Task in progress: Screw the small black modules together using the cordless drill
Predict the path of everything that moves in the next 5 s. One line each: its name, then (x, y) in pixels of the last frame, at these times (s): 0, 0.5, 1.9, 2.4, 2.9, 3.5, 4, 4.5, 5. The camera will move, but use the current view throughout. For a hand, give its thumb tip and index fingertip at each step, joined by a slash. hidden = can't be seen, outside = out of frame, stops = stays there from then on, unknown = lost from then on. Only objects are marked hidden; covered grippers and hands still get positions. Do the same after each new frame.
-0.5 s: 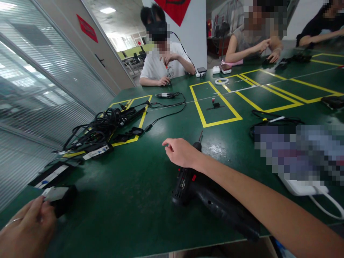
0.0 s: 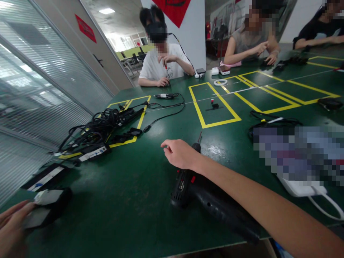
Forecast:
black and red cordless drill: (203, 191) (203, 191) (189, 156) (127, 142) (140, 145) (150, 150) (149, 151) (149, 151) (152, 153)
small black module with white label: hidden (108, 171) (175, 131) (175, 131) (184, 123) stops
right hand: (165, 150)/(160, 148) (164, 149)/(160, 149) (189, 177)/(198, 147) (179, 124)/(180, 113) (181, 125)/(182, 117) (181, 123)/(182, 116) (181, 123)/(182, 117) (181, 124)/(181, 118) (183, 128)/(182, 117)

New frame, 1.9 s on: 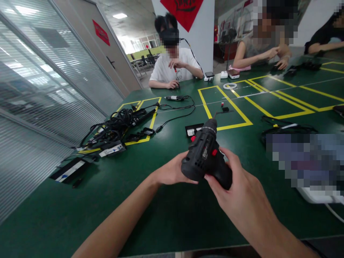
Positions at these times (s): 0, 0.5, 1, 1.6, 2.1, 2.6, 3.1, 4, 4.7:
black and red cordless drill: (209, 156) (152, 140) (162, 144) (170, 149) (170, 150) (170, 150) (172, 152) (173, 152) (173, 149)
small black module with white label: (194, 132) (194, 132) (196, 125) (195, 123) (195, 123) (196, 123) (195, 125) (195, 123) (195, 122)
left hand: (199, 178)/(204, 154) (166, 141)/(169, 132) (172, 149)/(178, 141) (183, 152)/(186, 148) (185, 155)/(186, 150) (185, 156)/(185, 151) (186, 158)/(186, 152) (187, 158)/(187, 153) (186, 154)/(187, 151)
right hand: (209, 175)/(217, 148) (198, 126)/(197, 116) (194, 126)/(194, 119) (193, 125)/(194, 118) (193, 125)/(194, 119) (193, 125)/(193, 119) (195, 130)/(194, 119) (193, 127)/(193, 118) (194, 125)/(192, 118)

